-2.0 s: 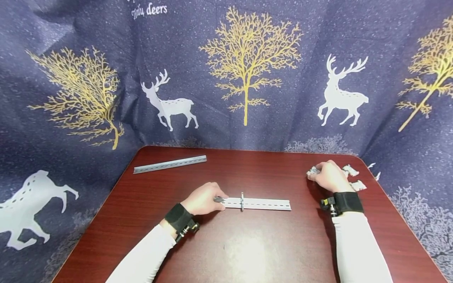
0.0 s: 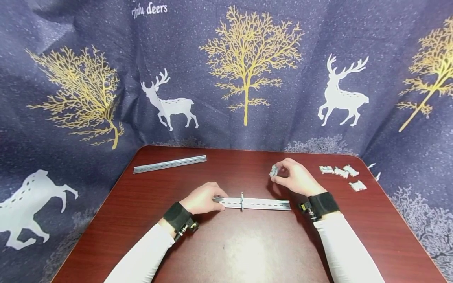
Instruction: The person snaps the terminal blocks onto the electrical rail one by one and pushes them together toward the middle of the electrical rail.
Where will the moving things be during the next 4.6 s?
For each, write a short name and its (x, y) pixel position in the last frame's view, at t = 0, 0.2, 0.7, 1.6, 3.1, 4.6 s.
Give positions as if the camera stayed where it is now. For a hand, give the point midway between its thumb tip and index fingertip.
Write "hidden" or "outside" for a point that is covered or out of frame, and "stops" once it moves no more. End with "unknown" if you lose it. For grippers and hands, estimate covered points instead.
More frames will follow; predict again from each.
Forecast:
small grey terminal block: (273, 171) (270, 173) (253, 181) (239, 194) (235, 187) (240, 188)
left hand: (226, 205) (226, 205) (228, 192) (233, 200) (229, 192) (232, 191)
right hand: (273, 174) (268, 175) (252, 185) (237, 198) (241, 190) (242, 187)

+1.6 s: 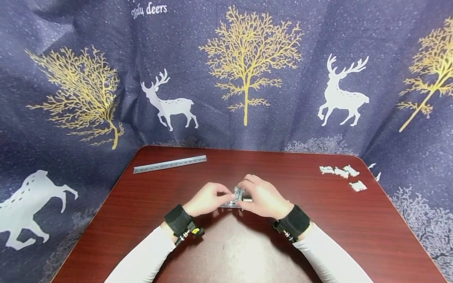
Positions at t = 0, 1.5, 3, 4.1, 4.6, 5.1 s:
small grey terminal block: (239, 194) (234, 187) (239, 188) (250, 182) (253, 196) (250, 200)
right hand: (237, 198) (241, 190) (241, 187) (248, 181) (252, 193) (253, 196)

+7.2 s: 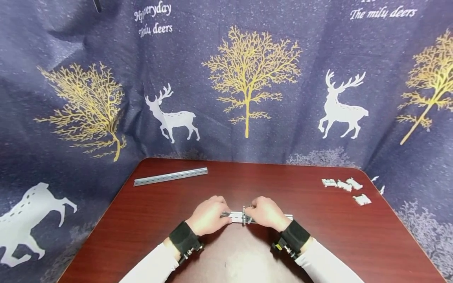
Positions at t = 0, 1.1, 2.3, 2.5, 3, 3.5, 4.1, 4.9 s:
right hand: (251, 214) (248, 217) (250, 216) (249, 216) (249, 215) (253, 209) (296, 182) (342, 185)

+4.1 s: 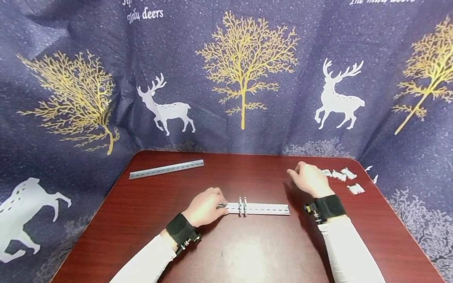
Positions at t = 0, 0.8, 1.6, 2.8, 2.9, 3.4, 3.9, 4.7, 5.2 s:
small grey terminal block: (355, 189) hidden hidden (347, 188) (347, 188) (340, 181) (312, 169) (286, 167) (265, 174)
right hand: (292, 174) (337, 176) (349, 184) (351, 189) (351, 189) (342, 186) (310, 168) (284, 167) (263, 176)

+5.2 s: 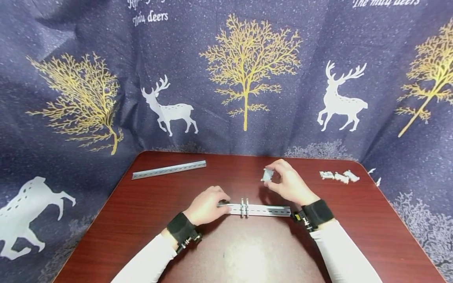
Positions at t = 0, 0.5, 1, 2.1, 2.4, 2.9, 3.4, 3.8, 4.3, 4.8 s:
small grey terminal block: (268, 175) (250, 187) (241, 196) (238, 191) (239, 191) (244, 190) (254, 188) (256, 197) (255, 204) (254, 206)
left hand: (229, 206) (232, 195) (236, 201) (233, 197) (234, 196) (234, 195) (232, 207) (229, 211) stops
right hand: (265, 177) (247, 189) (238, 197) (238, 192) (241, 196) (246, 194) (258, 190) (260, 196) (256, 201) (254, 204)

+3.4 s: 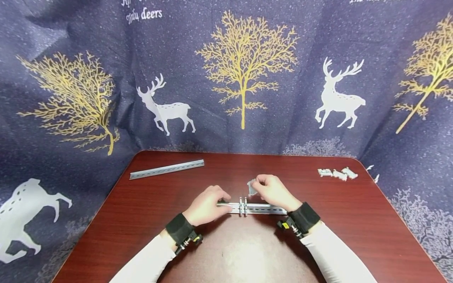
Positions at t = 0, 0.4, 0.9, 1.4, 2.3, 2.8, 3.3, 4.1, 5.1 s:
small grey terminal block: (252, 187) (254, 196) (253, 203) stops
right hand: (256, 188) (258, 195) (254, 200) (253, 202) (252, 202) (252, 203) (252, 205) (252, 208) (260, 206)

